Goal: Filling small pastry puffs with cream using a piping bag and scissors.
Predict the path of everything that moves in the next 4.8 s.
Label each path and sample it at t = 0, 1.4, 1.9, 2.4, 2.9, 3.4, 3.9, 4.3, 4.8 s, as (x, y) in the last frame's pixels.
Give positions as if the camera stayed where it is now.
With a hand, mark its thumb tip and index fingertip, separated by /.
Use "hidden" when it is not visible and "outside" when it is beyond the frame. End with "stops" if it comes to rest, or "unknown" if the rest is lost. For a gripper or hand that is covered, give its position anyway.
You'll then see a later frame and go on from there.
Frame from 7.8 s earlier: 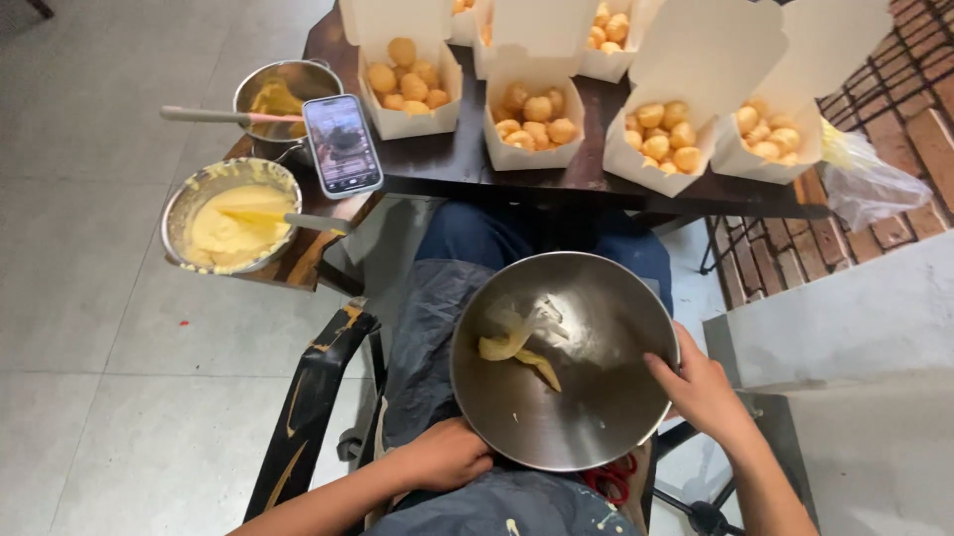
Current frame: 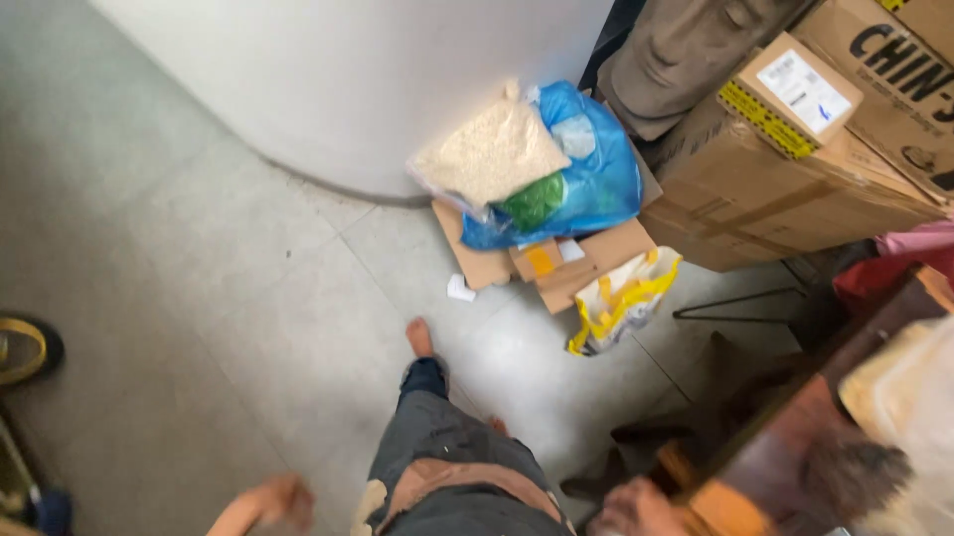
clear bag of puffed rice: (489, 152) (530, 166) (486, 190) (354, 231) (395, 229) (438, 144) stops
blue plastic bag of supplies: (574, 176) (629, 204) (622, 205) (442, 213) (435, 206) (426, 171) stops
red gift bag: hidden hidden (624, 198) (624, 198) (624, 198) (624, 198) (642, 176) (629, 175) (631, 180)
translucent plastic piping bags: hidden hidden (633, 182) (633, 182) (633, 182) (633, 182) (660, 158) (635, 151) (635, 159)
left hand: (315, 502)/(315, 492) (463, 180)/(464, 169) (404, 202)/(409, 173) (288, 272)/(284, 245) (399, 272)/(395, 263) (431, 248)/(426, 238) (454, 250)/(454, 245) (492, 246)/(495, 236) (573, 216)/(604, 203)

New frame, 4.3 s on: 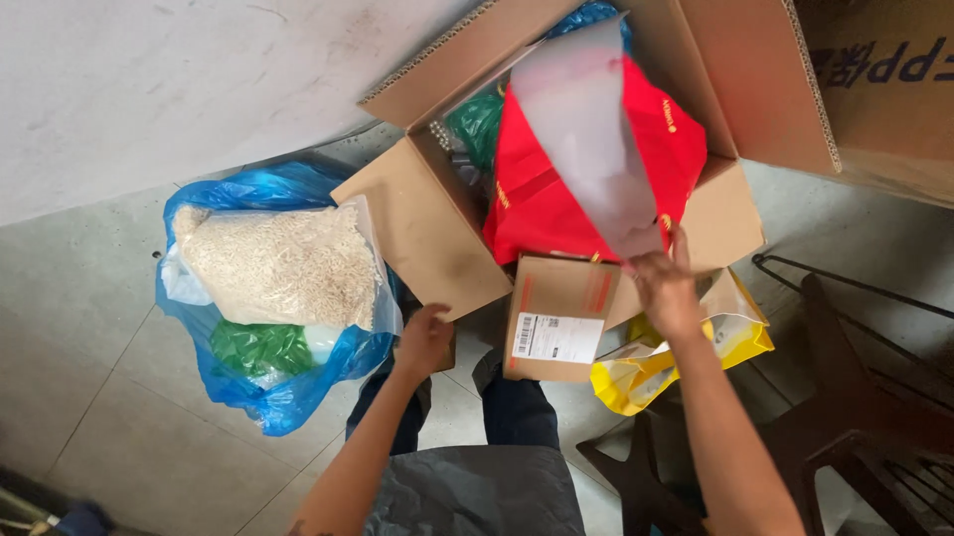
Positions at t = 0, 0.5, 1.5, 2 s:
red gift bag: (593, 167) (599, 172) (581, 212) (525, 220)
translucent plastic piping bags: (589, 134) (594, 143) (624, 165) (563, 156)
left hand: (447, 326)/(445, 309) (536, 250)/(572, 214) (559, 339)/(558, 340) (514, 342)/(514, 343)
right hand: (629, 266)/(632, 259) (627, 315)/(623, 296) (661, 103)/(737, 13) (505, 184)/(505, 149)

